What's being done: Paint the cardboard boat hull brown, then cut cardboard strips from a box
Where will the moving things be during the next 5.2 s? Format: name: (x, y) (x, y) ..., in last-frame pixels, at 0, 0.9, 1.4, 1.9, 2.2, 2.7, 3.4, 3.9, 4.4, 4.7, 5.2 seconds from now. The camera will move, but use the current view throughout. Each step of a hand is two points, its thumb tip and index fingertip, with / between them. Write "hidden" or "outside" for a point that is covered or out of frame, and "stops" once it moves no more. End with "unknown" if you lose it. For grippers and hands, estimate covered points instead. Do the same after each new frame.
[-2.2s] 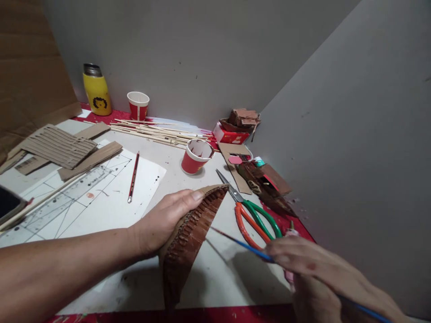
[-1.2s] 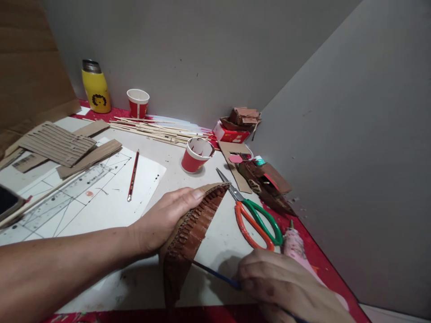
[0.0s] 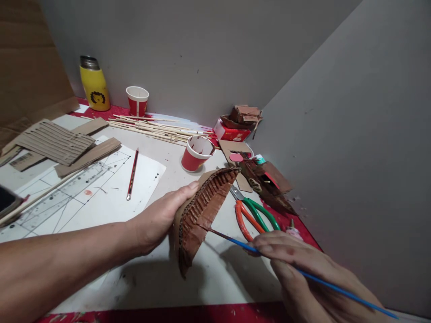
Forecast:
blue paintbrush: (294, 268) (286, 272) (295, 275) (315, 255) (299, 263) (296, 257) (278, 279) (293, 271) (273, 273) (262, 274) (263, 264)
left hand: (202, 183)/(217, 192) (199, 185)/(208, 199) (198, 184)/(208, 200) (200, 187)/(207, 203) (199, 187)/(205, 206) (201, 187)/(204, 207) (199, 186)/(205, 204) (198, 184)/(206, 200) (201, 187)/(207, 206) (202, 188)/(204, 209) (203, 187)/(206, 209)
right hand: (270, 260)/(262, 259) (274, 263)/(265, 264) (276, 263)/(265, 262) (286, 242)/(285, 236) (272, 252)/(265, 248) (273, 252)/(264, 249) (273, 272)/(261, 272) (277, 263)/(267, 262) unknown

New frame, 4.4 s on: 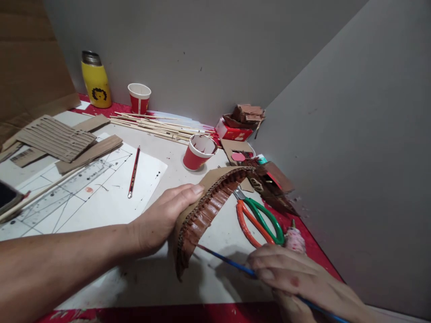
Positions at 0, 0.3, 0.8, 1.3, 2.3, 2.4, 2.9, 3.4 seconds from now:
blue paintbrush: (277, 273) (266, 274) (266, 264) (277, 278) (262, 255) (273, 276) (321, 251) (301, 254)
left hand: (204, 185)/(210, 204) (205, 187)/(207, 208) (206, 186)/(209, 208) (206, 185)/(212, 207) (205, 184)/(210, 206) (206, 185)/(210, 207) (202, 186)/(219, 193) (201, 183)/(214, 198)

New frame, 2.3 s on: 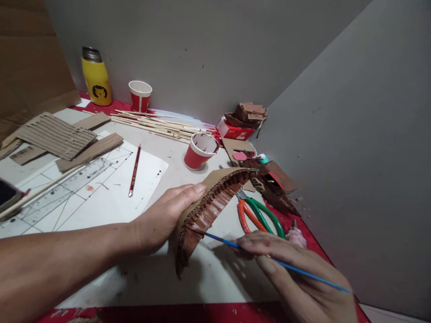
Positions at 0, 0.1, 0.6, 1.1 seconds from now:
blue paintbrush: (265, 256) (276, 277) (325, 252) (305, 255)
left hand: (207, 183)/(211, 206) (208, 184)/(212, 206) (204, 185)/(221, 192) (203, 182)/(216, 197)
right hand: (260, 263)/(250, 259) (257, 263)/(246, 258) (298, 242)/(294, 235) (276, 244)/(269, 232)

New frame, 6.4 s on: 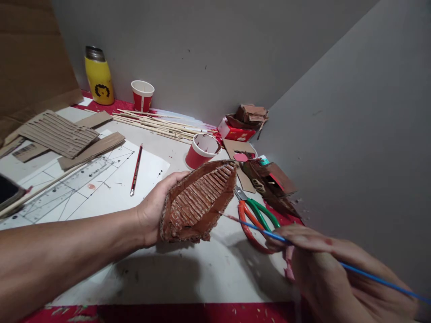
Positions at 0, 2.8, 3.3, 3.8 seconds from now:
brown cardboard boat hull: (198, 202) (201, 205) (200, 205) (203, 211)
left hand: (191, 174)/(211, 191) (194, 176)/(211, 194) (193, 176)/(211, 194) (199, 180)/(217, 196)

